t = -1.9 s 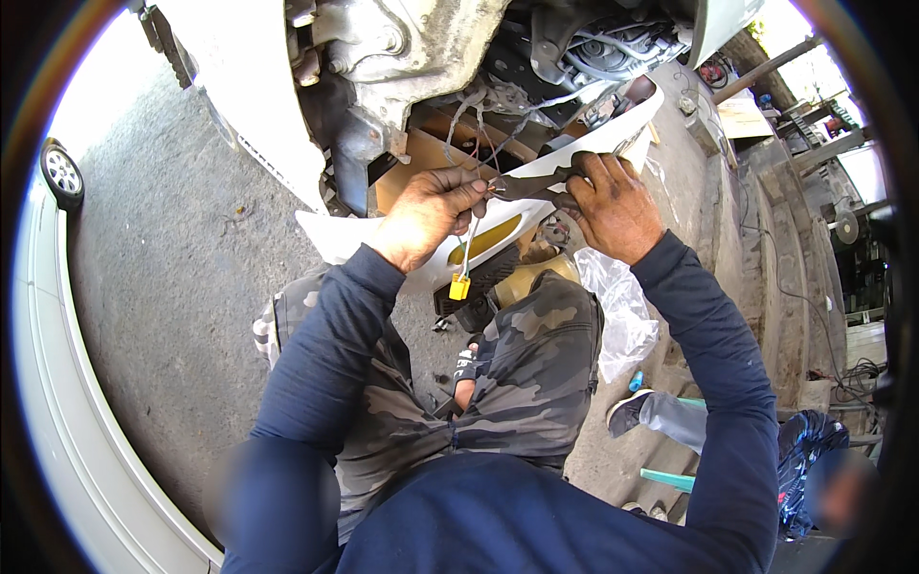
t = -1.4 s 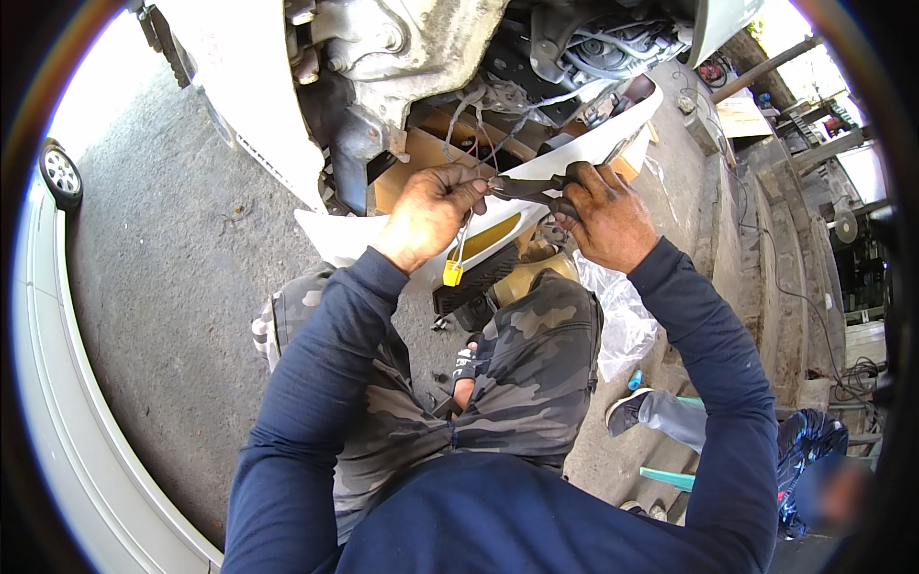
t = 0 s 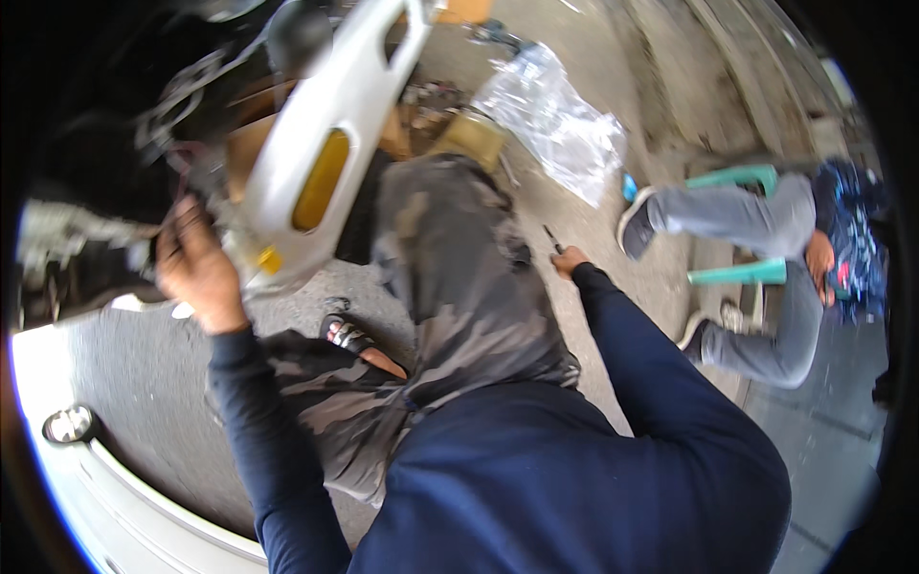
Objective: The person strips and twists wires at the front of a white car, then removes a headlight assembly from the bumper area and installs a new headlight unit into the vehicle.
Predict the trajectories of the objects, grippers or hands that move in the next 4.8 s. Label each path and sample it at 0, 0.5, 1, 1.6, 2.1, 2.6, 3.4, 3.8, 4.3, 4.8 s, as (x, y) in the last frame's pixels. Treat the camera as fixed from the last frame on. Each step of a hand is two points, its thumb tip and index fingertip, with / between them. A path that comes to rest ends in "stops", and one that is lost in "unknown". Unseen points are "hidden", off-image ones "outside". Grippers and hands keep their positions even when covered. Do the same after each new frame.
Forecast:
dark metal pliers: (554, 241) (535, 270) hidden hidden hidden hidden hidden hidden hidden hidden
wires with yellow connector: (208, 218) (220, 216) (232, 219) (240, 192) (225, 201) (224, 200) (240, 189) (228, 189) (230, 213) (227, 189)
roll of black electrical tape: hidden (498, 269) (537, 223) (215, 149) (249, 165) (255, 181) (246, 176) (232, 190) (199, 177) (219, 185)
left hand: (186, 204)/(193, 200) (182, 205)/(195, 194) (206, 199)/(218, 187) (214, 184)/(233, 168) (242, 187)/(241, 170) (241, 189)/(249, 187) (230, 197)/(234, 184) (222, 201)/(222, 203) (232, 199)/(246, 211) (220, 199)/(234, 199)
right hand: (548, 255)/(563, 262) (508, 285)/(512, 270) (521, 221)/(526, 226) (233, 152)/(234, 160) (268, 174)/(261, 162) (270, 178)/(273, 175) (247, 171)/(244, 176) (240, 174)/(253, 185) (200, 194)/(223, 182) (234, 197)/(240, 188)

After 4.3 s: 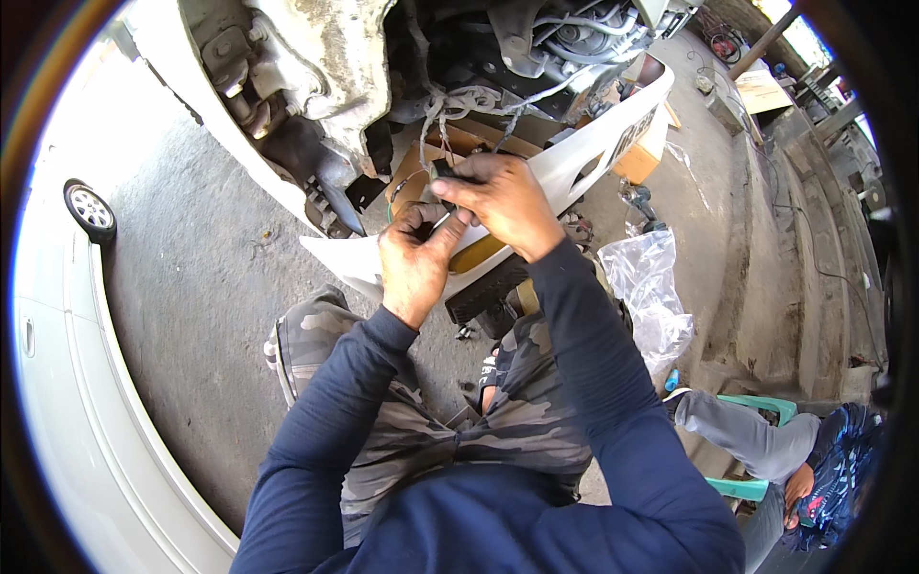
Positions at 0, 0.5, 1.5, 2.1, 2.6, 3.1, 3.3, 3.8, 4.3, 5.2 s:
wires with yellow connector: (439, 218) (447, 200) (440, 204) (435, 207) (437, 198) (441, 203) (445, 202) (449, 206) (440, 199) (439, 203)
roll of black electrical tape: (444, 175) (445, 192) (462, 215) (432, 190) (423, 185) (436, 186) (442, 191) (441, 178) (452, 198) (426, 181)
left hand: (452, 212)/(450, 227) (440, 202)/(444, 210) (431, 204)/(429, 210) (426, 193)/(430, 206) (414, 187)/(425, 199) (430, 200)/(430, 207) (439, 204)/(438, 211) (445, 203)/(436, 203) (432, 198)/(431, 195) (432, 205)/(428, 188)
right hand: (436, 187)/(449, 192) (449, 211)/(450, 205) (463, 205)/(451, 205) (439, 203)/(442, 192) (458, 197)/(446, 189) (452, 202)/(458, 195) (448, 204)/(452, 199) (468, 173)/(461, 187) (460, 193)/(449, 202) (471, 173)/(457, 182)

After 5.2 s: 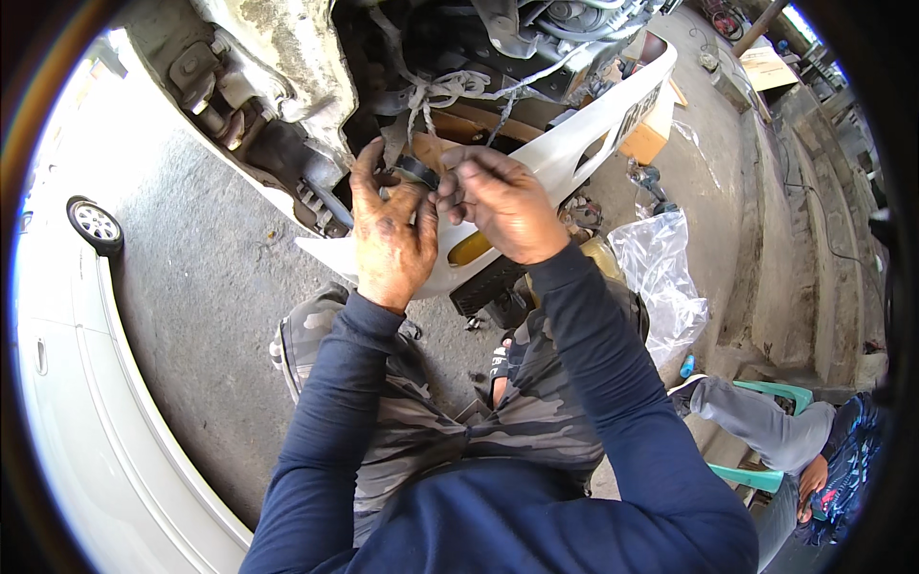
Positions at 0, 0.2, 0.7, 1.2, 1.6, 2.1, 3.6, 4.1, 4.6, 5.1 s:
roll of black electrical tape: (418, 174) (423, 179) (418, 181) (434, 200) (426, 183) (419, 178) (411, 180) (433, 198) (435, 206) (415, 187)
left hand: (426, 197)/(421, 180) (429, 197)/(424, 189) (426, 197)/(425, 179) (412, 193)/(409, 195) (429, 195)/(424, 191) (427, 194)/(419, 188) (425, 214)/(428, 208) (428, 211)/(423, 222) (418, 211)/(413, 213) (415, 206)/(415, 205)
right hand: (463, 161)/(450, 172) (435, 173)/(435, 185) (466, 162)/(450, 163) (439, 212)/(440, 205) (444, 181)/(440, 173) (469, 164)/(455, 170) (444, 192)/(435, 199) (437, 209)/(434, 221) (445, 207)/(443, 222) (429, 199)/(424, 209)

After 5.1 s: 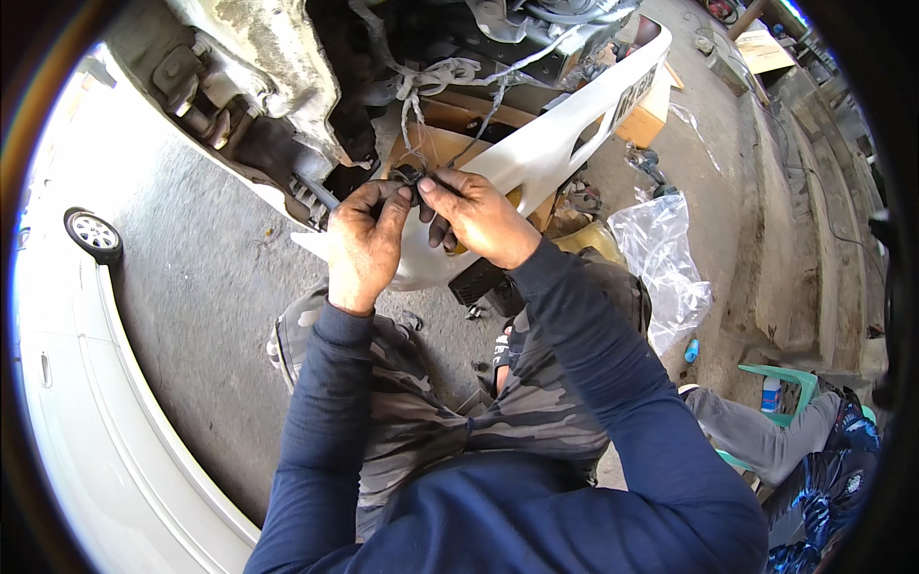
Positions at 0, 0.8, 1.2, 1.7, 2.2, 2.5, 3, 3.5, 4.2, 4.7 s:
roll of black electrical tape: (406, 177) (391, 174) (408, 186) (425, 194) (400, 173) (401, 177) (404, 174) (421, 207) (421, 206) (406, 180)
right hand: (421, 188)/(416, 198) (420, 195)/(416, 183) (415, 207)/(409, 207) (434, 205)/(433, 208) (415, 197)/(413, 196) (415, 199)/(410, 198) (435, 170)/(423, 179) (422, 212)/(416, 221) (416, 212)/(410, 221) (434, 177)/(426, 170)

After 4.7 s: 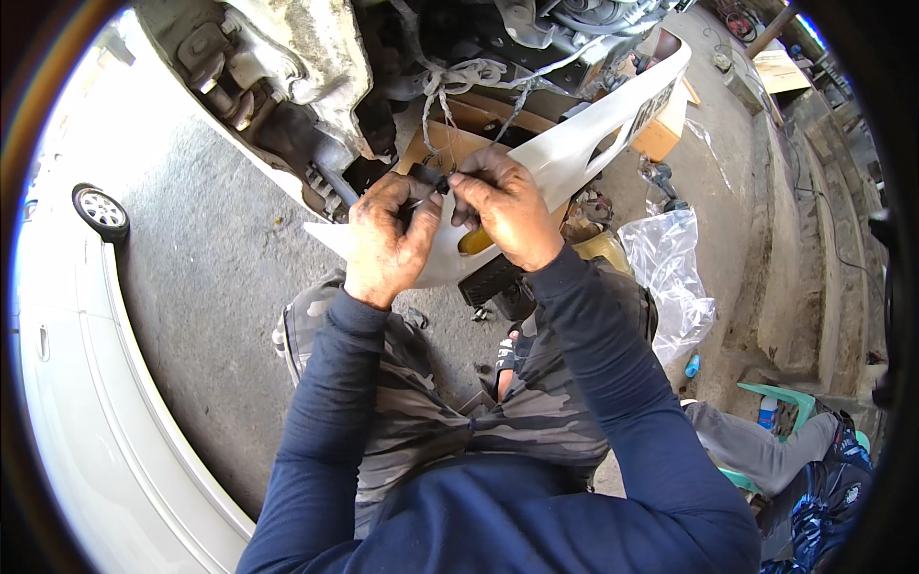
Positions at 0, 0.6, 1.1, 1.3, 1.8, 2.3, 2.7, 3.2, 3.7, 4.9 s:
wires with yellow connector: (441, 189) (433, 192) (430, 186) (428, 188) (432, 191) (439, 186) (435, 198) (430, 179) (426, 202) (450, 182)
roll of black electrical tape: (427, 177) (431, 163) (441, 202) (442, 220) (422, 172) (474, 190) (416, 161) (445, 156) (435, 180) (429, 159)
left hand: (428, 199)/(426, 197) (432, 196)/(423, 196) (425, 192)/(416, 195) (419, 197)/(412, 194) (419, 193)/(411, 196) (434, 198)/(432, 183) (412, 171)/(424, 190) (428, 181)/(422, 185) (412, 177)/(423, 192) (447, 181)/(446, 186)
right hand: (454, 176)/(446, 169) (490, 161)/(454, 171) (441, 215)/(443, 216) (446, 235)/(448, 234) (448, 193)/(437, 177) (493, 160)/(460, 179) (453, 178)/(443, 169) (481, 149)/(460, 162) (437, 192)/(428, 190) (470, 156)/(460, 152)

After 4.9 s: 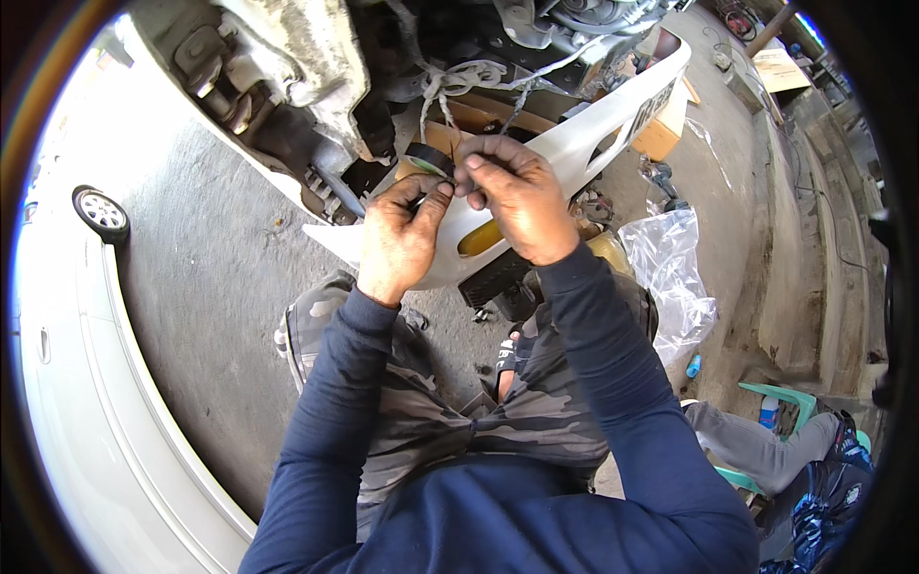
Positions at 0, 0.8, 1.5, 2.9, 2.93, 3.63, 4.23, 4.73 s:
wires with yellow connector: (451, 184) (449, 179) (439, 174) (435, 186) (435, 186) (428, 180) (430, 172) (424, 151)
roll of black electrical tape: (429, 161) (462, 183) hidden (483, 155) (483, 152) (475, 126) (468, 137) (470, 150)
left hand: (448, 183)/(447, 188) (443, 180)/(445, 194) (434, 178)/(443, 182) (441, 163)/(448, 161) (440, 157)/(448, 157) (419, 126)/(437, 144) (420, 127)/(436, 143) (451, 144)/(454, 147)
right hand: (470, 157)/(460, 154) (463, 204)/(471, 199) (429, 209)/(445, 198) (479, 154)/(476, 148) (480, 148)/(477, 144) (467, 129)/(464, 129) (478, 138)/(466, 132) (484, 155)/(470, 143)

